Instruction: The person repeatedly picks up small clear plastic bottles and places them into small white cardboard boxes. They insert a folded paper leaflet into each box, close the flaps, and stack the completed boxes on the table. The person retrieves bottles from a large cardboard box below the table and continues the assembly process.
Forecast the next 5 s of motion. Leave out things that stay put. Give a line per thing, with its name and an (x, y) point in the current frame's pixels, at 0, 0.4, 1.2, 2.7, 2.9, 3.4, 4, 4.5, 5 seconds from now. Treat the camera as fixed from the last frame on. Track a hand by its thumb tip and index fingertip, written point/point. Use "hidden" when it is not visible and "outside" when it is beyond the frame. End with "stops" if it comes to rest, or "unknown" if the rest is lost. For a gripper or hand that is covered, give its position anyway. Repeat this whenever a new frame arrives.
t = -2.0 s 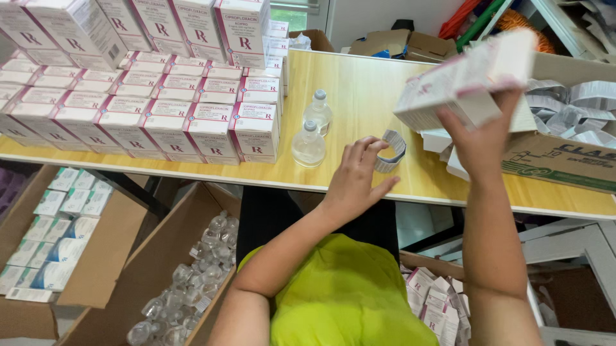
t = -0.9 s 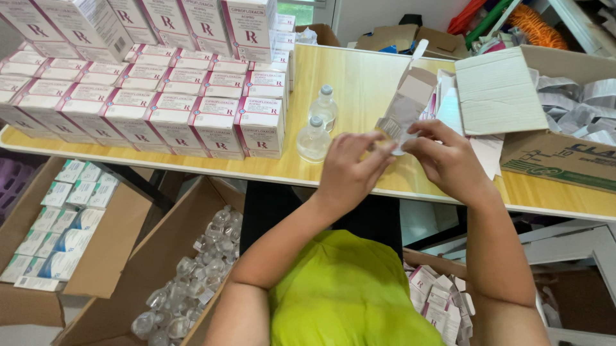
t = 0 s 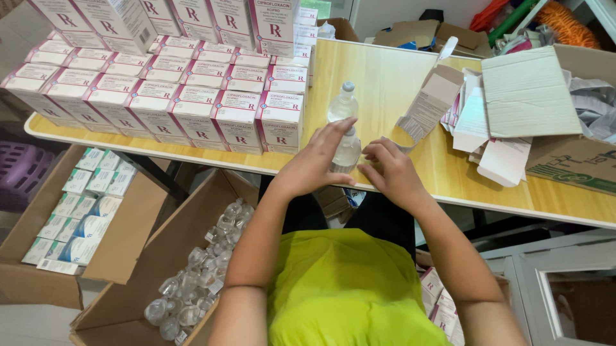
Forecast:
white and pink medicine box: (429, 106) (429, 106) (429, 106) (437, 95) (436, 94) (443, 100) (442, 102) (434, 109) (434, 110)
small clear plastic bottle: (346, 151) (352, 162) (364, 166) (513, 64) (487, 80) (488, 86) (465, 117) (470, 129) (471, 130)
left hand: (352, 177)/(352, 120) (352, 185)/(356, 141) (357, 186)/(350, 136) (437, 122)/(424, 92) (435, 123)/(422, 93) (438, 130)/(431, 104) (437, 140)/(439, 99) (435, 144)/(446, 99) (433, 142)/(444, 99)
right hand: (361, 166)/(366, 153) (366, 171)/(370, 152) (366, 192)/(363, 146) (506, 84)/(499, 48) (475, 103)/(486, 60) (450, 103)/(494, 70) (447, 139)/(465, 86) (459, 153)/(460, 105) (458, 156)/(456, 106)

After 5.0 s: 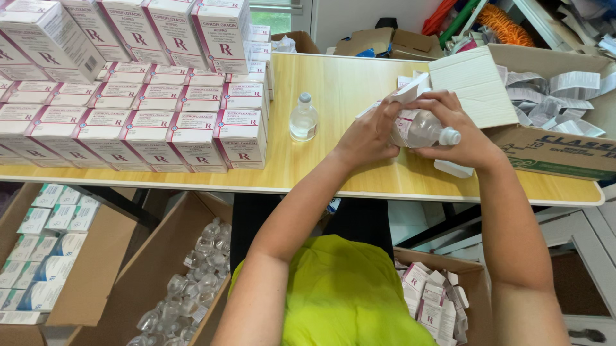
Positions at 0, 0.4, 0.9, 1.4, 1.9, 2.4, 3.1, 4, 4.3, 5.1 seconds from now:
small clear plastic bottle: (422, 130) (422, 135) (418, 131) (418, 130) (421, 131) (420, 134) (421, 130) (417, 132) (415, 126) (407, 121)
left hand: (395, 143)/(398, 102) (393, 149)/(402, 104) (391, 146)/(398, 101) (391, 148)/(395, 100) (391, 147)/(392, 97) (390, 149)/(396, 99) (391, 150)/(387, 93) (389, 152)/(394, 99) (392, 148)/(392, 93) (402, 144)/(392, 104)
right hand: (417, 155)/(409, 108) (417, 160)/(410, 116) (411, 154)/(410, 109) (413, 155)/(407, 110) (415, 156)/(408, 112) (414, 158)/(406, 116) (414, 156)/(406, 116) (407, 155)/(406, 114) (405, 148)/(408, 106) (405, 142)/(413, 100)

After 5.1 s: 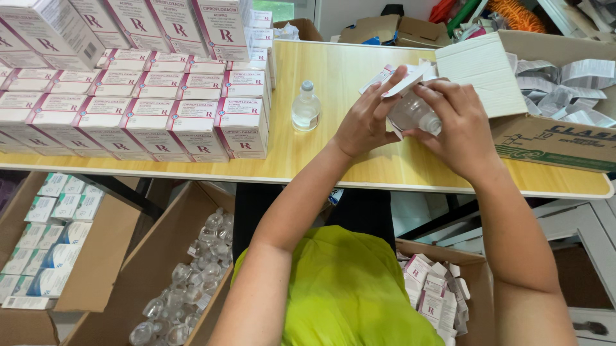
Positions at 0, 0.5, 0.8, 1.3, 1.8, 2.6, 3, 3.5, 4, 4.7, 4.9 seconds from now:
white and pink medicine box: (393, 96) (400, 101) (406, 106) (401, 107) (395, 98) (396, 106) (395, 104) (393, 112) (398, 112) (399, 119) (403, 109)
small clear plastic bottle: (413, 112) (413, 111) (416, 117) (408, 114) (394, 92) (396, 108) (396, 105) hidden hidden (407, 121) (401, 108)
left hand: (408, 136)/(398, 94) (406, 129)/(400, 96) (400, 140)/(411, 92) (398, 138)/(398, 86) (382, 121)/(370, 79) (391, 128)/(388, 79) (387, 130)/(383, 76) (387, 131)/(408, 86) (397, 124)/(390, 80) (385, 125)/(397, 89) (393, 127)/(390, 83)
right hand: (410, 134)/(419, 90) (407, 131)/(421, 91) (413, 135)/(418, 107) (405, 124)/(409, 108) (401, 111)/(406, 93) (414, 109)/(417, 97) (411, 122)/(410, 88) (417, 127)/(402, 107) (427, 137)/(407, 122) (423, 151)/(396, 135) (429, 145)/(394, 132)

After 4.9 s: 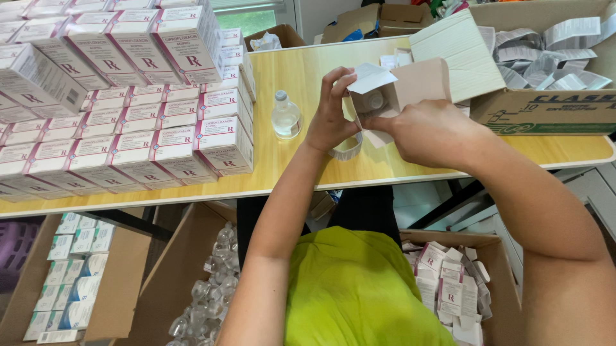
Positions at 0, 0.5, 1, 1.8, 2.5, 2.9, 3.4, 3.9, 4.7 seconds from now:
white and pink medicine box: (373, 101) (372, 103) (372, 105) (363, 99) (355, 91) (348, 92) (347, 90) (346, 89) (276, 84)
left hand: (370, 120)/(356, 78) (361, 118)/(360, 82) (367, 118)/(358, 78) (363, 115)/(352, 74) (361, 93)/(338, 62) (365, 97)/(336, 62) (363, 98)/(327, 64) (363, 99)/(330, 64) (307, 135)/(274, 99)
right hand: (403, 133)/(368, 125) (396, 141)/(371, 129) (398, 123)/(373, 104) (379, 112)/(380, 113) (375, 53)/(375, 27) (355, 76)/(342, 58) (347, 89)/(347, 67) (340, 114)/(347, 71) (314, 90)/(295, 65)

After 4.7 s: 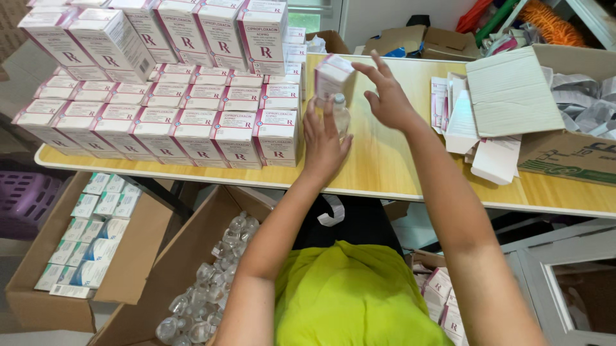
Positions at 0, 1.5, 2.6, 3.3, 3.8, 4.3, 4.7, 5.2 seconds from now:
white and pink medicine box: (497, 159) (497, 159) (402, 93) (415, 99) (409, 96) (408, 107) (405, 86) (415, 133)
curled paper leaflet: hidden (554, 181) (437, 129) (447, 139) stops
flattened white carton: (461, 121) (463, 118) hidden (412, 78) stops
left hand: (352, 134)/(330, 93) (414, 138)/(428, 123) (406, 99)/(383, 56) (429, 126)/(393, 78) (427, 123)/(388, 76) (429, 129)/(396, 78) (374, 73)/(370, 63) (409, 161)/(398, 106)
right hand: (368, 91)/(356, 63) (494, 178)/(519, 161) (434, 77)/(433, 60) (416, 115)/(411, 88) (413, 106)/(409, 93) (416, 125)/(400, 94) (429, 129)/(448, 57) (424, 123)/(411, 110)

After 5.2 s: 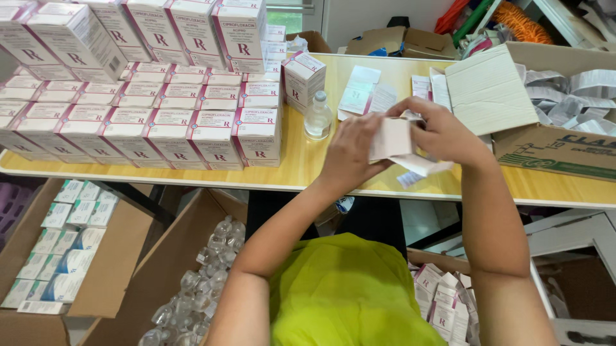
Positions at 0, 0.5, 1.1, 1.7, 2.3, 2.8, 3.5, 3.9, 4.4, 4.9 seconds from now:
small clear plastic bottle: (318, 116) (318, 116) hidden hidden (366, 138) (363, 131) (368, 111) (391, 123) (378, 143) (366, 156)
white and pink medicine box: (393, 137) (322, 150) (346, 114) (349, 142) (337, 122) (332, 114) (343, 147) (324, 136) (325, 139) (318, 138)
left hand: (393, 164)/(377, 111) (334, 157)/(308, 124) (347, 109)/(340, 95) (338, 131)/(352, 124) (326, 115)/(335, 101) (321, 102)/(334, 98) (347, 162)/(321, 145) (342, 147)/(343, 148) (351, 155)/(353, 159) (342, 151)/(335, 153)
right hand: (404, 127)/(392, 115) (337, 112)/(345, 86) (356, 117)/(357, 109) (359, 120)/(360, 108) (367, 115)/(357, 105) (357, 157)/(343, 126) (356, 138)/(353, 106) (401, 133)/(376, 103) (363, 154)/(376, 127) (350, 175)/(371, 133)

